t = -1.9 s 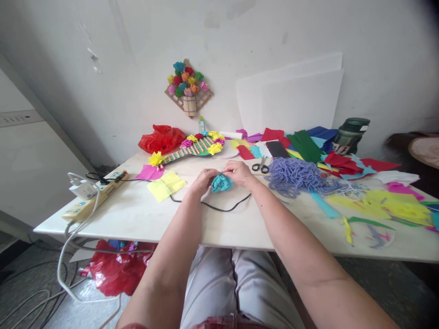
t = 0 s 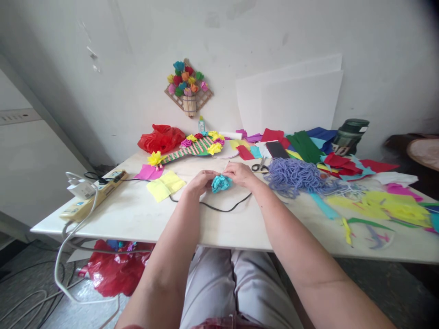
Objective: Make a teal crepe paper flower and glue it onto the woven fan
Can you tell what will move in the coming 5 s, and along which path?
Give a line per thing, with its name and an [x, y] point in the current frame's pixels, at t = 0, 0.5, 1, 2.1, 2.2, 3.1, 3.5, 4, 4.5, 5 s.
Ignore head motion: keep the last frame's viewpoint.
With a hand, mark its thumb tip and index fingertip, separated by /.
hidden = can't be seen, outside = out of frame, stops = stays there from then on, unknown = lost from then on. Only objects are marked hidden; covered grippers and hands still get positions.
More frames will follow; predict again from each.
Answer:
right hand: [223, 174]/[221, 177] [224, 173]/[222, 175] [224, 175]/[224, 176] [225, 174]/[226, 176] [225, 174]/[226, 175] [231, 181]/[227, 178] [226, 181]/[230, 184] [225, 181]/[232, 184] [228, 169]/[227, 170] [226, 176]/[224, 177]

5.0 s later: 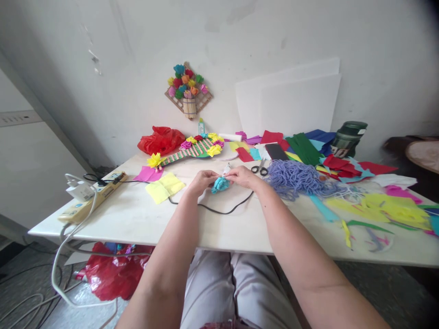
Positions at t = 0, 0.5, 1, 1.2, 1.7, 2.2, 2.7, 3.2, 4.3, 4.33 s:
teal crepe paper flower: [220, 185] [221, 183] [220, 182] [220, 182] [222, 176] [220, 175] [221, 176] [219, 174] [217, 171] [217, 171]
left hand: [224, 178]/[219, 179] [222, 177]/[218, 179] [221, 178]/[218, 179] [221, 178]/[218, 179] [225, 180]/[222, 167] [227, 181]/[221, 169] [221, 175]/[219, 168] stops
right hand: [225, 178]/[223, 179] [226, 177]/[222, 176] [226, 176]/[221, 176] [226, 177]/[221, 178] [225, 173]/[221, 174] [225, 172]/[220, 173] [226, 171]/[222, 174] [225, 170]/[221, 171] [226, 170]/[225, 169] [226, 170]/[225, 169]

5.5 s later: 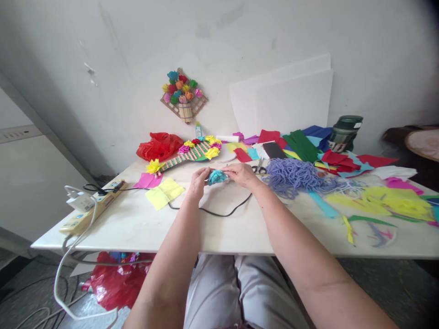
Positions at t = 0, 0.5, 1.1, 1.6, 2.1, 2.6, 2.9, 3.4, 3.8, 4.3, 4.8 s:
teal crepe paper flower: [217, 177] [216, 178] [207, 169] [206, 169] [207, 168] [209, 170] [210, 170] [209, 169] [207, 169] [207, 169] [201, 169]
white hot glue gun: hidden hidden [229, 174] [238, 167] [235, 156] [233, 161] [232, 162] [231, 163] [228, 163] [230, 162] [235, 160]
thin wooden skewer: hidden hidden [224, 160] [223, 162] [221, 161] hidden hidden hidden hidden hidden [222, 151]
left hand: [211, 168]/[215, 171] [214, 169]/[212, 175] [201, 167]/[202, 169] [200, 167]/[201, 170] [201, 165]/[202, 169] [203, 166]/[205, 168] [203, 166]/[205, 169] [202, 166]/[204, 169] [200, 165]/[202, 169] [201, 165]/[202, 170] [195, 163]/[197, 170]
right hand: [225, 172]/[219, 170] [224, 171]/[220, 169] [236, 182]/[234, 174] [241, 173]/[242, 172] [235, 167]/[241, 170] [232, 172]/[236, 172] [231, 173]/[235, 173] [230, 174]/[232, 172] [228, 173]/[227, 169] [228, 172]/[229, 169] unknown

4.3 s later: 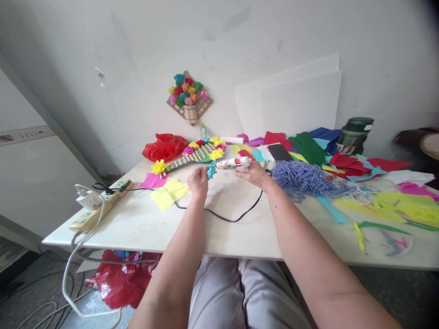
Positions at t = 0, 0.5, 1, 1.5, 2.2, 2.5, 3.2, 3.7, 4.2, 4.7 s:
teal crepe paper flower: [211, 170] [206, 170] [205, 170] [210, 173] [220, 180] stops
white hot glue gun: [235, 164] [240, 162] [245, 161] [236, 174] hidden hidden hidden hidden hidden hidden
thin wooden skewer: hidden [227, 152] [229, 153] [230, 154] hidden hidden [254, 172] [257, 173] [262, 175] [262, 175]
left hand: [205, 166]/[207, 171] [200, 164]/[202, 171] [199, 166]/[199, 171] [205, 167]/[205, 172] [220, 171]/[219, 177] [218, 169]/[220, 175] [225, 182]/[223, 174] stops

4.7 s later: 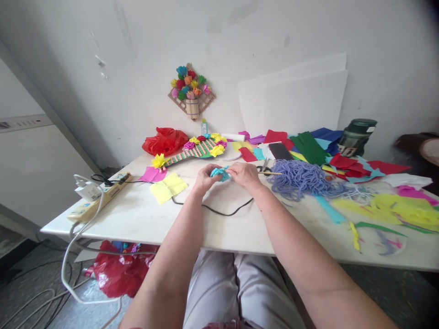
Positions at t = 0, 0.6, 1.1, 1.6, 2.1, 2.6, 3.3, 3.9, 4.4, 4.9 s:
thin wooden skewer: [262, 173] [262, 170] [263, 168] [244, 166] [240, 171] [238, 169] [236, 169] [235, 169] hidden hidden
left hand: [223, 176]/[221, 170] [223, 175]/[220, 169] [223, 176]/[220, 172] [221, 172]/[214, 169] [220, 168]/[219, 169] [219, 166]/[218, 174] [222, 171]/[220, 176] stops

